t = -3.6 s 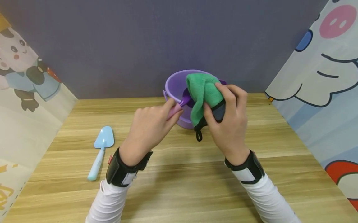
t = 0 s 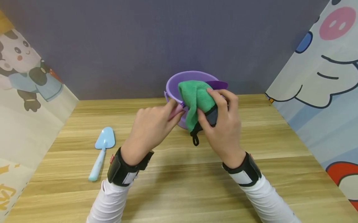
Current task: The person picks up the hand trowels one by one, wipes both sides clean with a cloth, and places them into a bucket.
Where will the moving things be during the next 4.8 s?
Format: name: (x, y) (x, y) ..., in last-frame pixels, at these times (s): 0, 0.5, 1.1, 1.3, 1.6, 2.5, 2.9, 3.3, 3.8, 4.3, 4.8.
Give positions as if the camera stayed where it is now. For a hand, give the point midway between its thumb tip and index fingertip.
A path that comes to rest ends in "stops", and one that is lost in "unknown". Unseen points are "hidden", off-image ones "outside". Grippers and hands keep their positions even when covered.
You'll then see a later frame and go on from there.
purple trowel with pink handle: (182, 107) (185, 102) (185, 102) (186, 102) (183, 100) (172, 105) (194, 89) (196, 89) (202, 86) (184, 103) (182, 102)
green and dark gray cloth: (197, 104) (203, 101) (210, 97) (215, 95) (222, 93) (197, 111) (187, 115) (187, 114) (193, 110) (205, 102) (214, 96)
left hand: (181, 110) (179, 111) (180, 111) (180, 111) (177, 108) (176, 105) (172, 109) (170, 113) (176, 107) (175, 105) (174, 104)
right hand: (206, 99) (212, 96) (219, 92) (224, 91) (231, 89) (205, 108) (194, 112) (194, 111) (202, 105) (215, 97) (223, 91)

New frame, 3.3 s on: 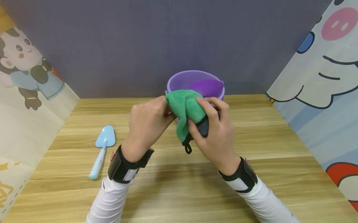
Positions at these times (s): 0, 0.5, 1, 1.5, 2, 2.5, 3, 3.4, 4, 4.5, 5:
purple trowel with pink handle: (197, 88) (203, 85) (185, 102) (183, 101) (183, 101) (183, 101) (199, 86) (180, 104) (183, 102) (182, 101) (180, 100)
green and dark gray cloth: (189, 113) (195, 109) (206, 101) (215, 96) (225, 92) (216, 99) (193, 112) (199, 106) (210, 98) (219, 94) (222, 93)
left hand: (171, 113) (177, 106) (176, 104) (175, 103) (178, 105) (177, 105) (178, 105) (178, 106) (178, 106) (176, 105) (174, 104)
right hand: (196, 110) (204, 104) (216, 96) (225, 91) (235, 87) (224, 96) (202, 108) (209, 103) (221, 94) (227, 89) (232, 89)

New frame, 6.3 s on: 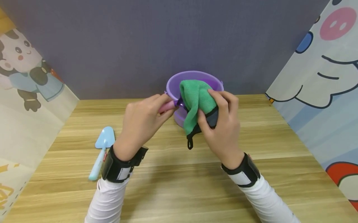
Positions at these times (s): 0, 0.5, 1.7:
green and dark gray cloth: (199, 105) (212, 97) hidden
right hand: (208, 100) (222, 91) unknown

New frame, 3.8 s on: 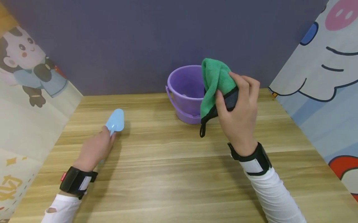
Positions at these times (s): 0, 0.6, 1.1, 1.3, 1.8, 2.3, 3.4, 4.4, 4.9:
light blue trowel: (111, 133) (132, 97) (185, 76) (193, 80) (197, 82) (202, 81) (187, 95) (180, 97) (186, 84)
green and dark gray cloth: (218, 88) (214, 91) (194, 106) (190, 107) (191, 105) (195, 103) (206, 95) (198, 102) (184, 111)
left hand: (111, 137) (130, 101) (173, 100) (176, 106) (178, 107) (182, 104) (181, 103) (178, 103) (169, 110)
right hand: (227, 82) (223, 85) (203, 100) (198, 101) (200, 99) (204, 95) (217, 87) (208, 95) (192, 105)

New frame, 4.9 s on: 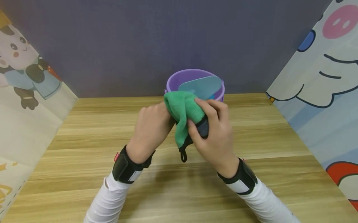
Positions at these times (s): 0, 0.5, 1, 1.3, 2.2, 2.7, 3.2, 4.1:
light blue trowel: (189, 89) (192, 89) (201, 89) (204, 88) (186, 103) (189, 99) (188, 98) (191, 86)
green and dark gray cloth: (187, 116) (188, 115) (194, 111) (197, 109) (204, 103) (211, 100) (214, 99) (195, 113)
left hand: (170, 114) (174, 116) (180, 111) (182, 108) (181, 110) stops
right hand: (196, 110) (197, 109) (203, 104) (207, 101) (216, 96) (222, 93) (224, 92) (204, 107)

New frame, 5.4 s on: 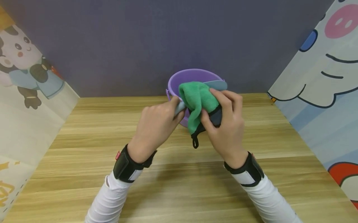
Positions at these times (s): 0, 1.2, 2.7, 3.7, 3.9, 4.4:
light blue trowel: (183, 105) (176, 91) (191, 92) (188, 103) (188, 103) hidden
green and dark gray cloth: (200, 105) (218, 96) (186, 117) (209, 101) (211, 100) hidden
left hand: (181, 109) (172, 97) (174, 111) (184, 108) (185, 108) unknown
right hand: (210, 99) (229, 90) (195, 112) (218, 96) (222, 94) unknown

